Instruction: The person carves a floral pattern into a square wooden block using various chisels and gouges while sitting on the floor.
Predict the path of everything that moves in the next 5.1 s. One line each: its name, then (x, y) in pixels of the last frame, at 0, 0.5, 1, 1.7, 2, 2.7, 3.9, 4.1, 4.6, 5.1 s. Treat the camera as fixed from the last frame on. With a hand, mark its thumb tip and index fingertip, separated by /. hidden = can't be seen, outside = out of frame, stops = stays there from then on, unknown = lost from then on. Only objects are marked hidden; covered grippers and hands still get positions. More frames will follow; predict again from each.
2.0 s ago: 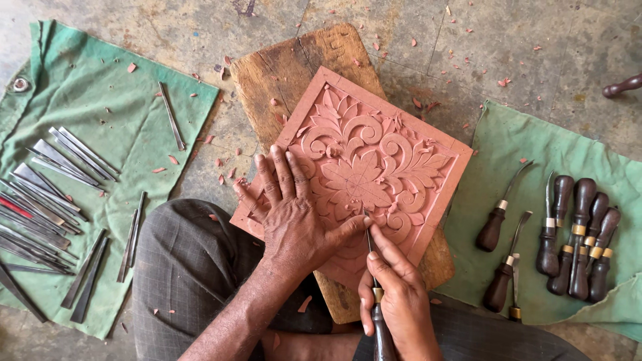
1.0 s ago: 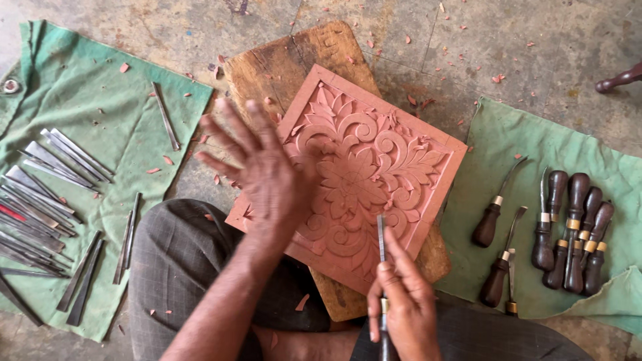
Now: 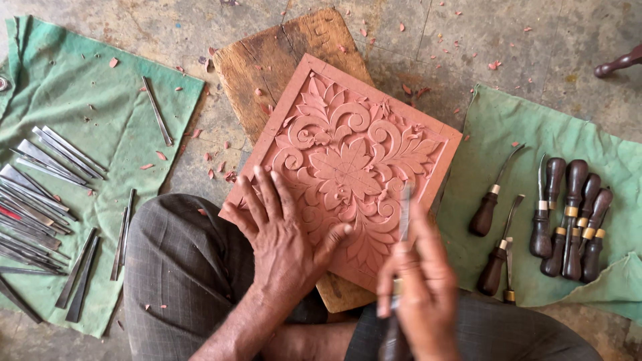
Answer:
carved pink square wooden block: (341, 171) (339, 176) (344, 175) (345, 174) (344, 174) (341, 174) (338, 174) (339, 174) (339, 177) (354, 176)
dark-handled straight chisel: (398, 276) (405, 243) (407, 241) (408, 240) (405, 242) (397, 255) (384, 252) (389, 259) (393, 257) (494, 284)
left hand: (351, 230)/(271, 175) (381, 226)/(289, 172) (384, 223)/(292, 170) (385, 226)/(294, 171) (384, 225)/(294, 169) (378, 222)/(294, 166) (369, 216)/(294, 168) (373, 220)/(294, 168) (372, 208)/(294, 158) (231, 170)/(149, 131)
right hand: (397, 248)/(408, 203) (413, 255)/(391, 222) (415, 254)/(393, 218) (414, 251)/(395, 218) (411, 253)/(392, 223) (393, 256)/(386, 227) (383, 251)/(378, 224) (386, 255)/(381, 228) (391, 253)/(393, 221) (486, 272)/(483, 250)

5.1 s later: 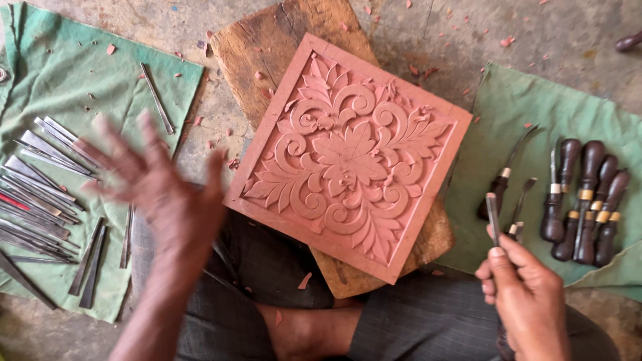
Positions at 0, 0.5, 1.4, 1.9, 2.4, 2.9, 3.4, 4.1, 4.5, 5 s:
carved pink square wooden block: (348, 156) (348, 156) (350, 151) (356, 156) (355, 158) (353, 174) (356, 174) (356, 174) (358, 172) (356, 168)
dark-handled straight chisel: (500, 266) (488, 264) outside (593, 273) (541, 252) hidden hidden (559, 269) stops
dark-handled gouge with silver ferrule: (515, 226) (515, 226) (515, 226) (515, 226) (515, 226) (506, 238) (557, 240) (422, 336) (387, 327) (371, 315)
left hand: (225, 157)/(138, 118) (199, 193)/(154, 168) (276, 157)/(261, 158) (301, 130)/(261, 148) (282, 151)/(264, 176) (271, 178)/(260, 206) (308, 245)/(291, 216) (368, 270)/(350, 235) (396, 267)/(317, 150) (388, 266)/(321, 148)
right hand: (492, 254)/(488, 231) (485, 256)/(472, 247) (627, 295)/(622, 276) (572, 264)/(572, 269) (546, 273)/(556, 275) (499, 225)/(510, 229) (544, 222)/(552, 211) (428, 321)/(403, 303) (384, 311)/(381, 268) (374, 298)/(374, 266)

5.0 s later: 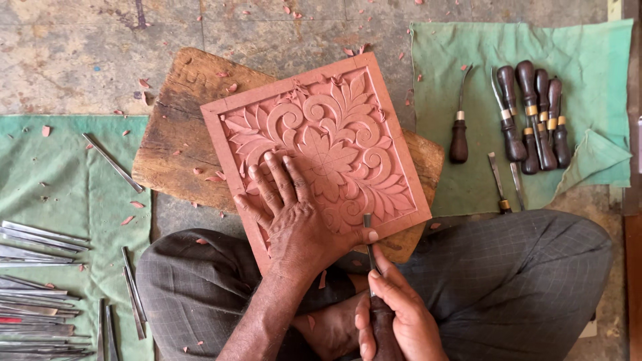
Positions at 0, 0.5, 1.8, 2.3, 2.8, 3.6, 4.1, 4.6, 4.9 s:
dark-handled gouge with silver ferrule: (376, 289) (443, 274) (493, 247) (407, 286) (398, 287) (417, 275) (420, 282) (405, 275) (404, 269)
left hand: (379, 239)/(279, 156) (267, 140)/(170, 86) (256, 144)/(203, 92) (389, 232)/(295, 138) (381, 241)/(298, 139) (384, 226)/(298, 141) (383, 233)/(293, 143) stops
right hand: (377, 272)/(370, 242) (425, 248)/(413, 240) (453, 229)/(437, 223) (392, 261)/(381, 227) (386, 265)/(374, 232) (388, 256)/(376, 227) (386, 271)/(372, 231) (381, 264)/(370, 229) (382, 261)/(368, 224)

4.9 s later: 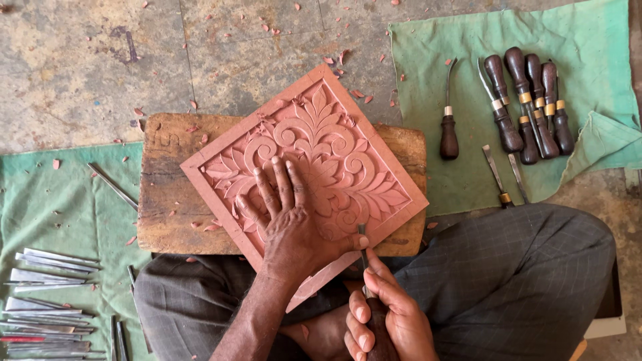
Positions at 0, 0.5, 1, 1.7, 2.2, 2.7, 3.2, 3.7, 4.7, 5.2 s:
dark-handled gouge with silver ferrule: (369, 292) (370, 290) (388, 270) (360, 291) (372, 290) (394, 271) (364, 291) (362, 290) (401, 288) (362, 292)
left hand: (369, 249)/(283, 160) (373, 241)/(285, 159) (371, 226)/(284, 160) (367, 243)/(286, 164) (370, 238)/(288, 161) (368, 221)/(283, 158) (371, 239)/(286, 163) (372, 240)/(286, 163) (375, 231)/(285, 163) (372, 239)/(283, 163)
right hand: (373, 274)/(361, 237) (370, 273)/(363, 241) (379, 267)/(368, 225) (365, 269)/(361, 236) (373, 273)/(365, 233) (384, 260)/(367, 220) (368, 269)/(367, 232) (368, 265)/(364, 227) (389, 270)/(375, 228) (366, 261)/(369, 229)

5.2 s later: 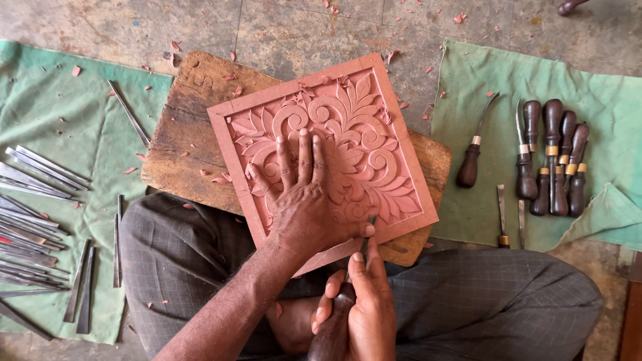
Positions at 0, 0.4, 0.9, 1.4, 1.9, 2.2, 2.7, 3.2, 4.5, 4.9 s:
dark-handled gouge with silver ferrule: (349, 283) (374, 281) (408, 265) (366, 282) (370, 276) (397, 271) (424, 255) (437, 246) (420, 253) (427, 236)
left hand: (371, 236)/(309, 138) (379, 230)/(312, 135) (380, 210)/(307, 134) (375, 230)/(305, 137) (377, 223)/(306, 135) (381, 218)/(306, 135) (383, 208)/(305, 136) (384, 229)/(298, 137) (384, 205)/(301, 138) (383, 196)/(300, 138)
right hand: (363, 253)/(371, 226) (377, 263)/(379, 227) (399, 248)/(380, 215) (369, 260)/(373, 228) (373, 255)/(374, 217) (393, 255)/(380, 218) (408, 239)/(386, 214) (423, 226)/(404, 189) (405, 239)/(382, 209) (407, 225)/(381, 202)

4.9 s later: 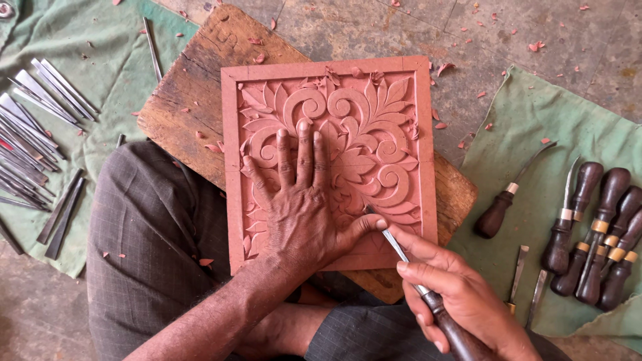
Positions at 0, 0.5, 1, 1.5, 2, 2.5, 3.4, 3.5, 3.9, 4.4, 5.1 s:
dark-handled gouge with silver ferrule: (422, 289) (386, 308) (375, 308) (416, 296) (437, 274) (424, 300) (400, 302) (406, 299) (429, 285) (452, 236) (362, 327)
left hand: (386, 227)/(313, 134) (381, 247)/(309, 134) (378, 240)/(311, 136) (384, 230)/(311, 135) (382, 217)/(313, 135) (385, 253)/(306, 139) (387, 236)/(304, 143) (388, 234)/(305, 143) (387, 220)/(306, 141) (385, 231)/(301, 142) (372, 270)/(288, 161)
right hand: (402, 270)/(382, 232) (380, 295)/(379, 254) (373, 288)/(375, 246) (403, 274)/(383, 236) (411, 253)/(383, 220) (412, 270)/(397, 224) (390, 278)/(383, 242) (396, 276)/(383, 236) (408, 264)/(387, 228) (413, 229)/(405, 208) (370, 310)/(377, 266)

